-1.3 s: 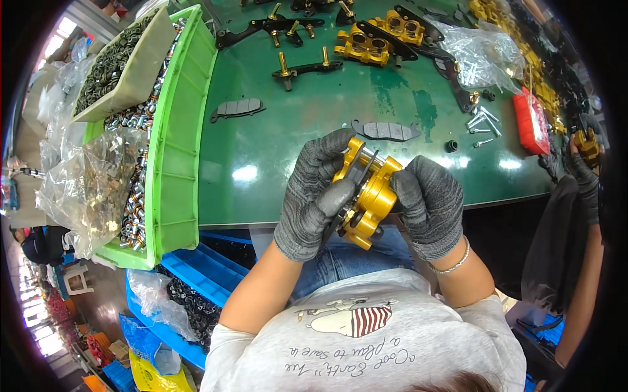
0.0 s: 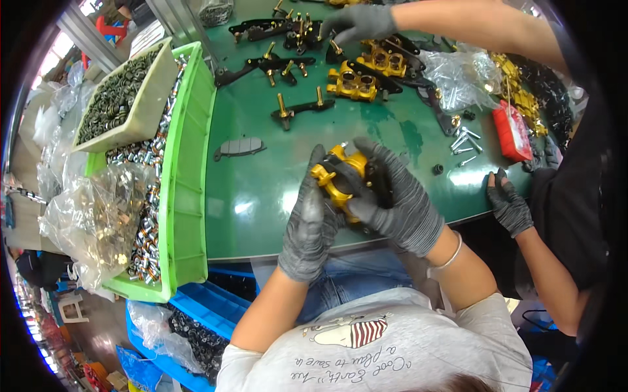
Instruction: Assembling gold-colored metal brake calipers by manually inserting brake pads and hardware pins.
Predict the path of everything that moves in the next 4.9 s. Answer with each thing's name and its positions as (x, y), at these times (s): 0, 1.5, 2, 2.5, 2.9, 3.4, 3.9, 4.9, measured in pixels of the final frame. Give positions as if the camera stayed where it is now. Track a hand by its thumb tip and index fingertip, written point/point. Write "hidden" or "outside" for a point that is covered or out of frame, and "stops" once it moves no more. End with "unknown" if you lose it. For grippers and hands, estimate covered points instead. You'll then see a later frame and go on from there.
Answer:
gold brake caliper: (353, 84) (315, 178) (270, 213) (296, 216) (333, 219) stops
gray brake pad: (240, 147) (240, 147) (278, 148) (335, 153) (357, 226) (344, 221) (337, 220) hidden
gray brake pad: (372, 162) (372, 162) (372, 162) (372, 162) (372, 162) (372, 162) (372, 162) (350, 230)
left hand: (313, 184)/(322, 151) (343, 204)/(304, 160) (256, 227)/(239, 199) (300, 238)/(268, 188) (337, 245)/(315, 195) (333, 237)/(319, 198) (320, 230)/(310, 197) (327, 254)/(305, 198)
right hand: (362, 199)/(362, 147) (360, 145)/(353, 139) (227, 149)/(219, 130) (369, 145)/(350, 117) (388, 215)/(380, 202) (363, 216)/(368, 194) (371, 204)/(370, 170) (366, 248)/(361, 211)

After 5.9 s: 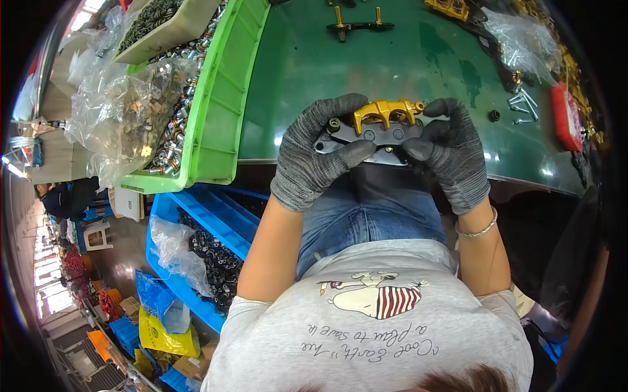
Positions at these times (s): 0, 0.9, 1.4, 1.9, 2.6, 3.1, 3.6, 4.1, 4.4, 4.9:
gold brake caliper: (386, 118) (384, 114) (393, 112) (391, 119) (391, 128) (397, 125) (399, 118) (404, 126) (409, 131) (424, 139)
silver metal pin: (524, 122) (524, 122) (524, 122) (524, 122) (493, 104) (448, 85) (436, 96) (425, 102) (415, 110) (413, 122)
left hand: (371, 155)/(355, 105) (379, 150)/(366, 100) (392, 144)/(378, 97) (391, 152)/(382, 105) (386, 109)/(379, 75) (371, 90)/(386, 74) (372, 92)/(379, 78) (371, 96)/(380, 79) (380, 102)/(381, 86) (409, 130)/(401, 97)
right hand: (409, 139)/(418, 111) (413, 122)/(412, 95) (400, 132)/(398, 92) (400, 133)/(404, 106) (519, 124)/(524, 115) (487, 81)/(483, 63) (455, 115)/(463, 99) (440, 116)/(445, 107) (436, 128)/(443, 111) (422, 151)/(427, 132)

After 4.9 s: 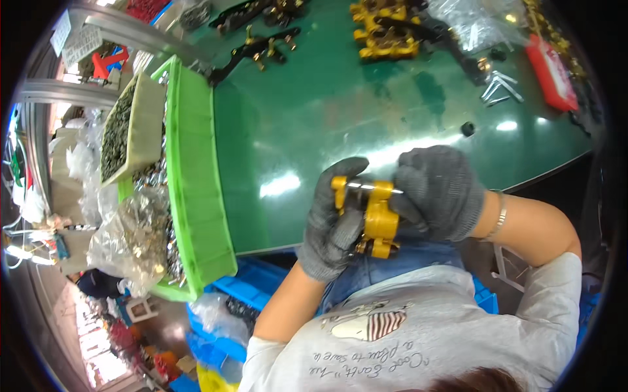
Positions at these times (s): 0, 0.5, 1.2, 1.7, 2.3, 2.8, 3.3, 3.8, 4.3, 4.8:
gold brake caliper: (377, 216) (335, 159) outside outside outside hidden hidden hidden hidden hidden
gold brake caliper: (388, 45) (388, 45) (388, 45) (327, 141) (341, 143) (342, 174) (350, 165) (356, 167) (359, 168) (365, 166)
gray brake pad: hidden hidden hidden hidden hidden (412, 165) (373, 180) (374, 177) (367, 183) (363, 184)
left hand: (356, 216)/(351, 165) (269, 193)/(302, 145) (256, 188)/(301, 147) (353, 173)/(302, 132) (338, 178)/(346, 156) (345, 212)/(312, 176) (340, 205)/(319, 164) (342, 210)/(324, 166) (352, 202)/(330, 163) (351, 201)/(332, 167)
right hand: (382, 221)/(388, 192) (340, 197)/(336, 123) outside (402, 41)/(394, 29) (426, 43)/(432, 26) (423, 173)/(417, 141) (405, 182)/(397, 165) (400, 173)/(399, 160) (387, 180)/(396, 161) (381, 184)/(389, 148)

